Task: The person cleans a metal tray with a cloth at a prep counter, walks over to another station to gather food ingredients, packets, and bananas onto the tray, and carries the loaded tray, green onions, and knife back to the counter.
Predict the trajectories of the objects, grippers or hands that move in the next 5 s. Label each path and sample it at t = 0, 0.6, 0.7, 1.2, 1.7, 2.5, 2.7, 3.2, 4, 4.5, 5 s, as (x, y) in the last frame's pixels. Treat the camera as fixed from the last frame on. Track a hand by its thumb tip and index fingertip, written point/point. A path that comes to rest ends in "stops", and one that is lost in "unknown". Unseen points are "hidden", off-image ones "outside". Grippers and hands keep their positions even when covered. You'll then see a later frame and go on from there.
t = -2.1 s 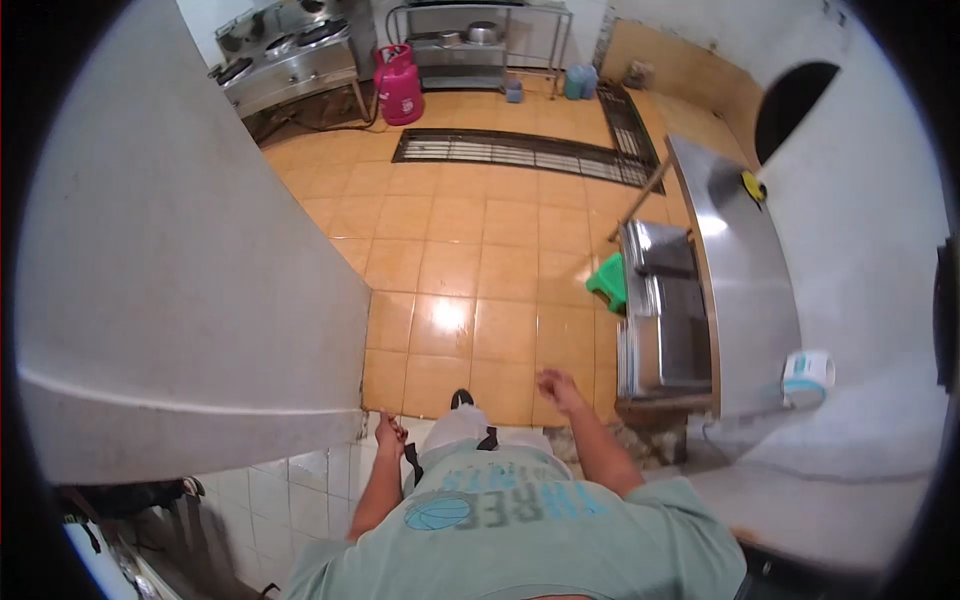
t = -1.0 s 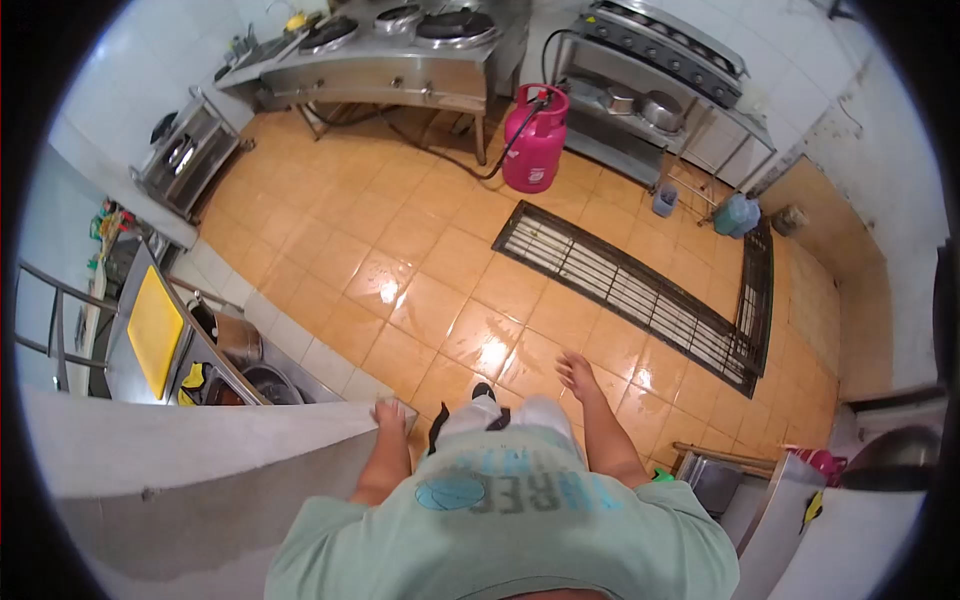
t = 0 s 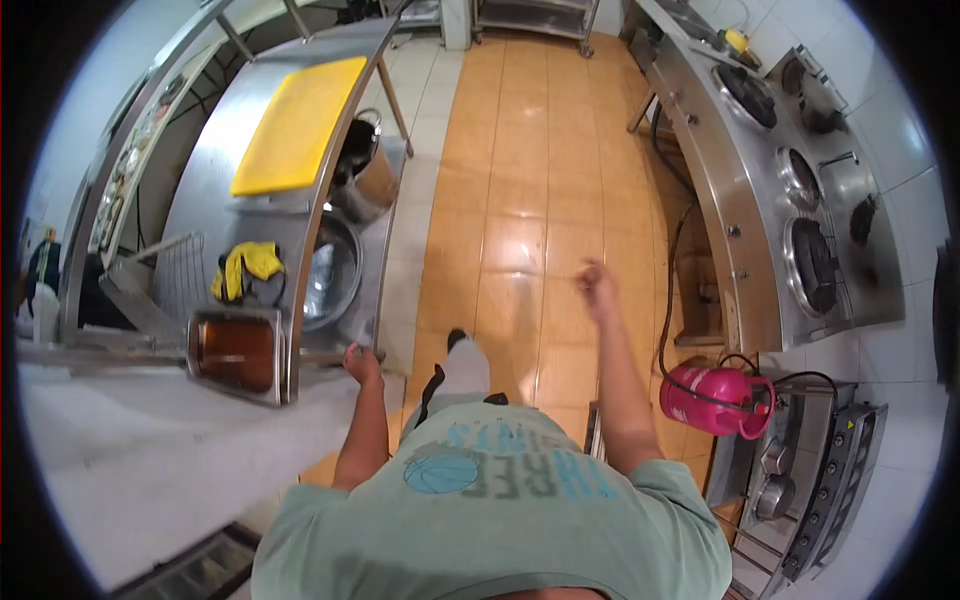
steel chef's knife: (274, 206) (260, 201) (257, 211) (291, 137) (277, 115) (343, 61) (352, 60) (341, 64) (326, 64) (339, 59) (351, 49)
left hand: (363, 348)/(355, 343) (288, 204)/(262, 216) (283, 210)/(263, 224) (306, 136)/(320, 134) (267, 122)/(267, 127) (334, 68)/(333, 71) (322, 76)/(323, 77) (298, 83)/(300, 84) (298, 79)/(297, 79) (289, 83)/(294, 87) (321, 60)/(323, 62)
right hand: (593, 266)/(585, 268) (475, 198)/(467, 206) (453, 175)/(446, 184) (328, 132)/(326, 143) (299, 109)/(305, 116) (367, 41)/(368, 57) (373, 41)/(376, 55) (365, 46)/(370, 57) (355, 46)/(355, 57) (372, 48)/(367, 47) (385, 39)/(375, 43)

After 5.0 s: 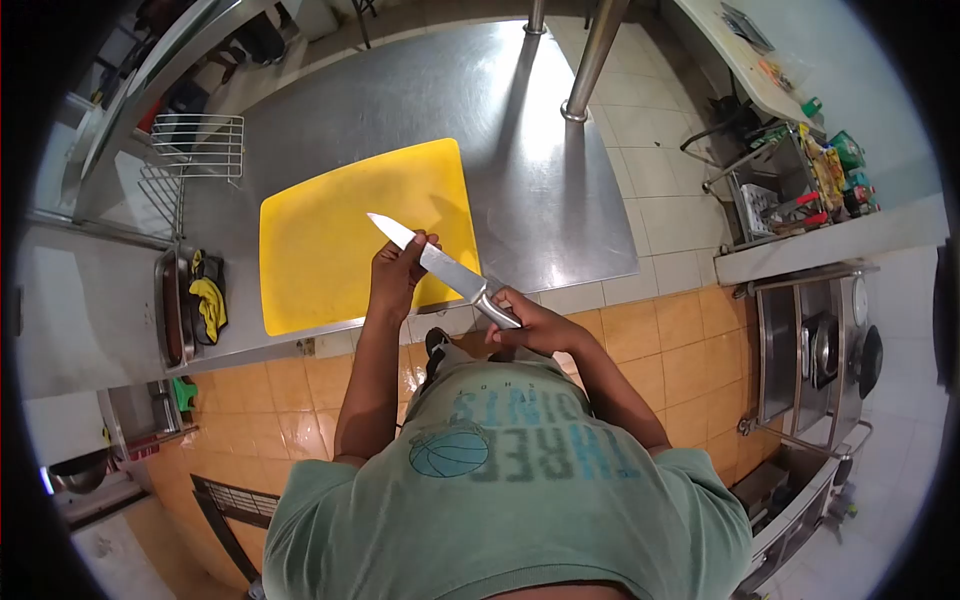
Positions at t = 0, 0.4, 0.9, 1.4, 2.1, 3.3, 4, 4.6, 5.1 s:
steel chef's knife: (462, 279) (491, 294) (460, 307) (462, 267) (571, 317) (382, 278) (369, 286) (371, 303) (360, 306)
left hand: (418, 237)/(425, 236) (354, 254)/(374, 241) (349, 263)/(358, 257) (406, 212)/(411, 209) (557, 218)/(562, 219) (356, 242)/(357, 241) (328, 234)/(331, 215) (320, 236)/(327, 222) (285, 274)/(305, 262)
right hand: (496, 337)/(492, 314) (532, 339)/(518, 325) (505, 347)/(494, 331) (494, 309)/(487, 318) (575, 361)/(564, 336) (405, 324)/(396, 310) (392, 326)/(382, 317) (396, 343)/(387, 330) (386, 347)/(375, 339)

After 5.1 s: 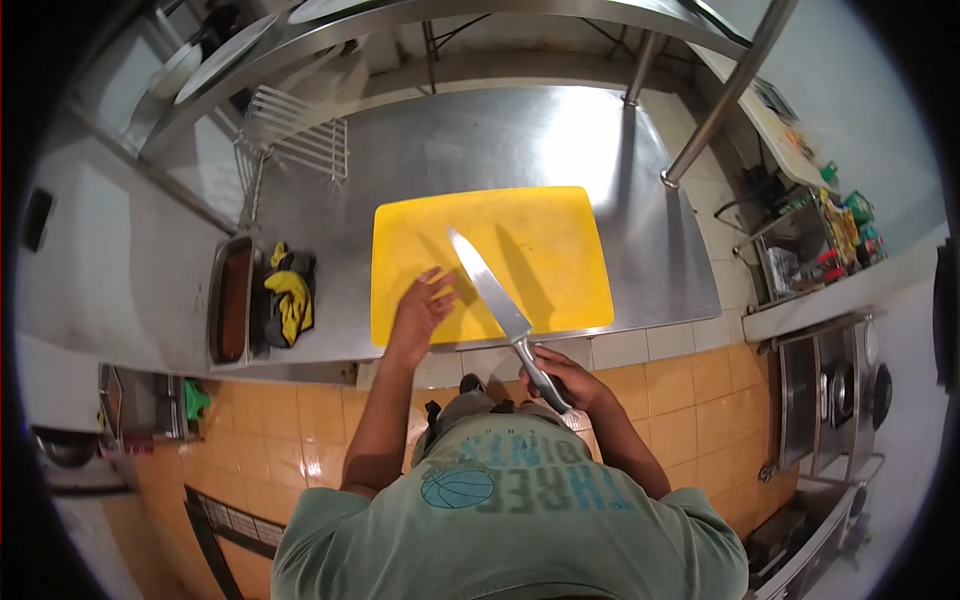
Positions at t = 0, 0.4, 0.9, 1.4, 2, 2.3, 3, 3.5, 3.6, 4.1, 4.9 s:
steel chef's knife: (509, 319) (512, 378) (541, 390) (479, 436) (318, 433) (302, 423) (416, 392) (578, 390) (590, 396) (626, 349) (564, 268)
left hand: (422, 277)/(438, 270) (488, 356)/(491, 355) (498, 378)/(502, 368) (419, 406)/(422, 411) (279, 404)/(284, 401) (279, 408)/(282, 407) (379, 326)/(382, 331) (562, 318)/(567, 324) (588, 339)/(592, 342) (600, 280)/(602, 282) (522, 233)/(524, 230)
right hand: (539, 361)/(518, 355) (551, 407)/(531, 402) (563, 432)/(557, 407) (512, 461)/(499, 439) (348, 455)/(342, 439) (331, 450)/(326, 434) (433, 431)/(434, 408) (582, 429)/(581, 402) (598, 434)/(596, 404) (642, 396)/(633, 361) (609, 322)/(600, 305)

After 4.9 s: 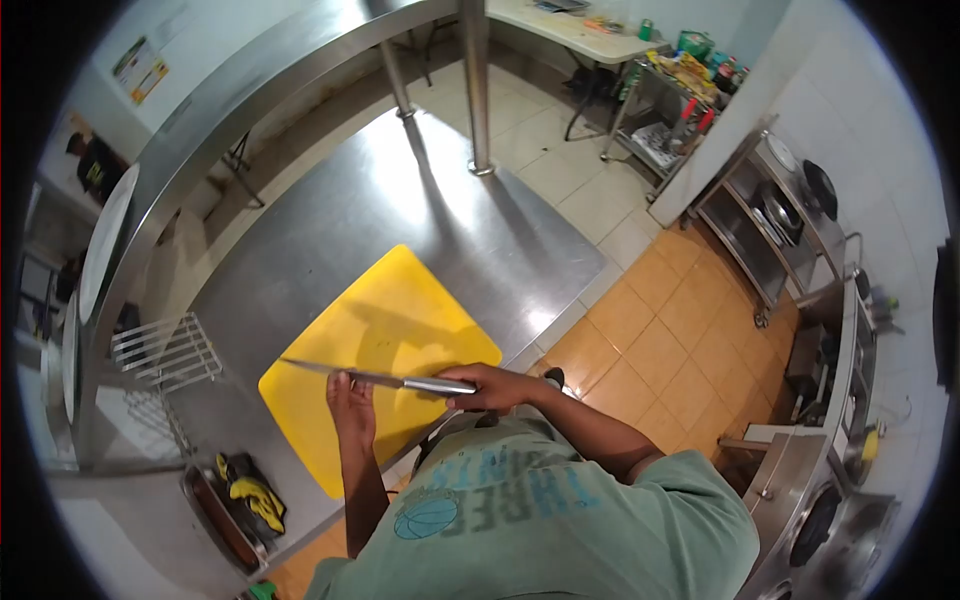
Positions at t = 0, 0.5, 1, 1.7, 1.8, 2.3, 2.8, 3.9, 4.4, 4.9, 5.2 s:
steel chef's knife: (382, 379) (421, 326) (619, 325) (793, 356) (794, 329) (782, 222) (779, 180) (783, 187) (820, 225) (828, 244) (821, 240)
left hand: (334, 370)/(335, 363) (402, 309)/(403, 308) (606, 296)/(608, 297) (800, 301)/(799, 309) (799, 289)/(797, 297) (781, 192)/(782, 201) (775, 152)/(776, 155) (788, 161)/(787, 167) (824, 208)/(821, 210) (830, 220)/(829, 221) (823, 227)/(821, 227)
right hand: (446, 405)/(433, 390) (483, 371)/(468, 349) (647, 384)/(640, 372) (786, 388)/(779, 390) (783, 360)/(782, 363) (781, 243)/(776, 244) (782, 202)/(775, 204) (783, 195)/(788, 198) (816, 240)/(819, 243) (824, 258)/(827, 260) (816, 250)/(820, 255)

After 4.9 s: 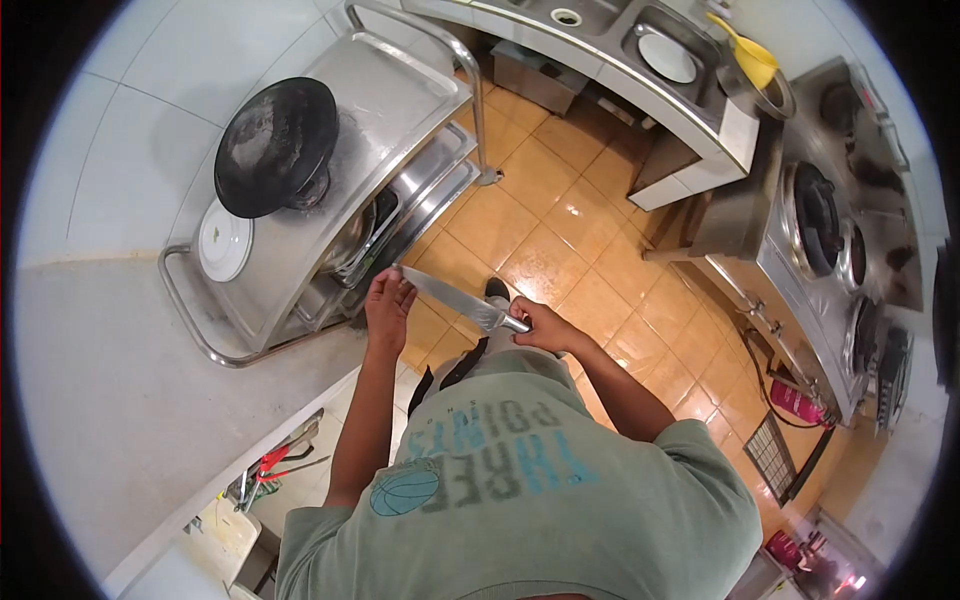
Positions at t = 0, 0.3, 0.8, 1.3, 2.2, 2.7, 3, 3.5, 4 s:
steel chef's knife: (473, 307) (479, 366) (591, 464) (727, 511) (800, 493) (816, 504) (818, 509) (805, 532) (791, 562)
left hand: (393, 277)/(395, 275) (442, 353)/(439, 349) (559, 433)/(548, 414) (746, 481)/(745, 471) (811, 480)/(809, 481) (819, 501)/(816, 501) (826, 501)/(821, 500) (809, 528)/(806, 527) (785, 568)/(783, 567)
right hand: (516, 339)/(517, 320) (514, 396)/(520, 378) (606, 488)/(615, 473) (716, 526)/(723, 519) (788, 507)/(791, 503) (807, 517)/(809, 513) (809, 521)/(811, 518) (797, 545)/(795, 542) (783, 571)/(784, 568)

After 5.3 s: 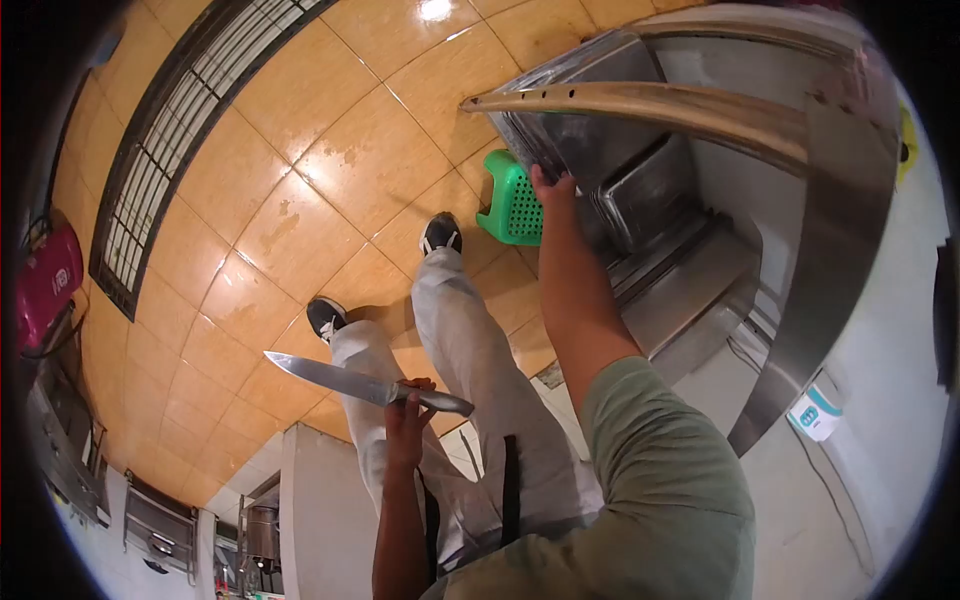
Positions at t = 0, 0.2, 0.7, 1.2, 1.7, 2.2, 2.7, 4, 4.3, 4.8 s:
steel chef's knife: (372, 388) (368, 391) (385, 409) (379, 417) (391, 418) (365, 483) (275, 579) outside outside (449, 599)
rectangular metal tray: (600, 132) (603, 130) (605, 136) (639, 149) (654, 168) (633, 295) (500, 373) (549, 585) (595, 572) (614, 556)
left hand: (413, 394)/(416, 385) (411, 399)/(413, 389) (427, 409)/(429, 398) (426, 421)/(429, 409) (441, 429)/(445, 417) (422, 498)/(434, 485) (321, 591)/(329, 582) outside (448, 591)/(431, 598) (478, 583)/(462, 589)
right hand: (563, 171)/(551, 165) (563, 173)/(555, 166) (567, 178)/(559, 171) (616, 161)/(608, 158) (631, 200)/(625, 191) (657, 358)/(647, 342) (626, 360)/(613, 349) (632, 521)/(620, 509) (666, 520)/(654, 509) (682, 499)/(676, 483)

